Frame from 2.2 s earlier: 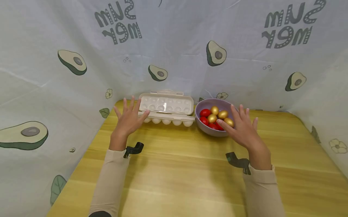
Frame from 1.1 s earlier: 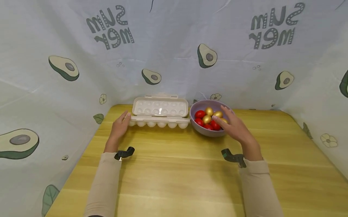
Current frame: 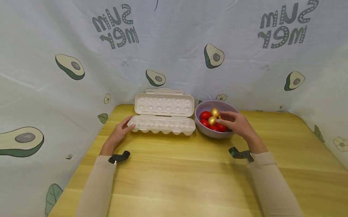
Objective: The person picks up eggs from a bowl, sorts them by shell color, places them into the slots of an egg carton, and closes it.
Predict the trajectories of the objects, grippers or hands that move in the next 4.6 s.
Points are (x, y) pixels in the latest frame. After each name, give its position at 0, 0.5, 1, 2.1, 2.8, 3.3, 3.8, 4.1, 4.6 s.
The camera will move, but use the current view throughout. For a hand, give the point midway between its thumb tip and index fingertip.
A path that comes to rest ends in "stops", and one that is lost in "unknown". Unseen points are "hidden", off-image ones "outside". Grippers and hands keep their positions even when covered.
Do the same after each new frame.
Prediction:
right hand: (225, 117) (223, 121) (222, 123) (221, 127) stops

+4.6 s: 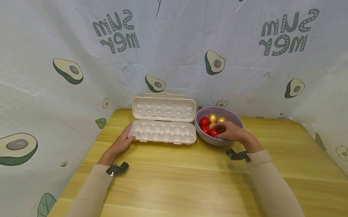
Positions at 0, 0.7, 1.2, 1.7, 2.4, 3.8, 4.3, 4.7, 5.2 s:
red egg: (214, 133) (215, 127) (210, 121) (204, 120) (204, 118) (191, 122) (191, 125) (191, 126) (188, 130)
right hand: (220, 135) (221, 129) (215, 123) (209, 121) (209, 118) (196, 121) (195, 124) (195, 126) (197, 127)

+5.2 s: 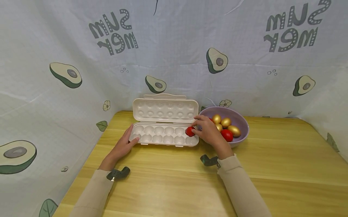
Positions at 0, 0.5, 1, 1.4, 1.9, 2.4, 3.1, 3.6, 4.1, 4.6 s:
right hand: (199, 129) (199, 129) (198, 129) (203, 124) (213, 124) (216, 124) (215, 126) (215, 126) (215, 127) (214, 129)

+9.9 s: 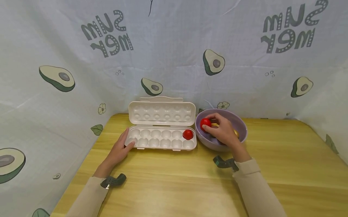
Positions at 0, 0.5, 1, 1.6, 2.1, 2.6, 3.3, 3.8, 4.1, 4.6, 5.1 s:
red egg: (206, 124) (201, 123) (195, 123) (190, 122) (184, 122) (182, 126) (181, 127) (181, 129) stops
right hand: (212, 123) (208, 122) (202, 122) (196, 121) (190, 122) (188, 125) (187, 127) (187, 128) stops

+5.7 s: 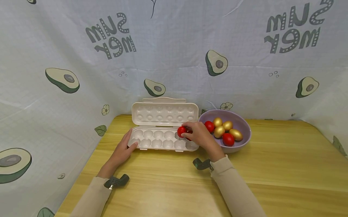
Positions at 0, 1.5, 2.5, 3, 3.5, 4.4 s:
right hand: (188, 132) (188, 132) (190, 126) (196, 123) (204, 121) (209, 121)

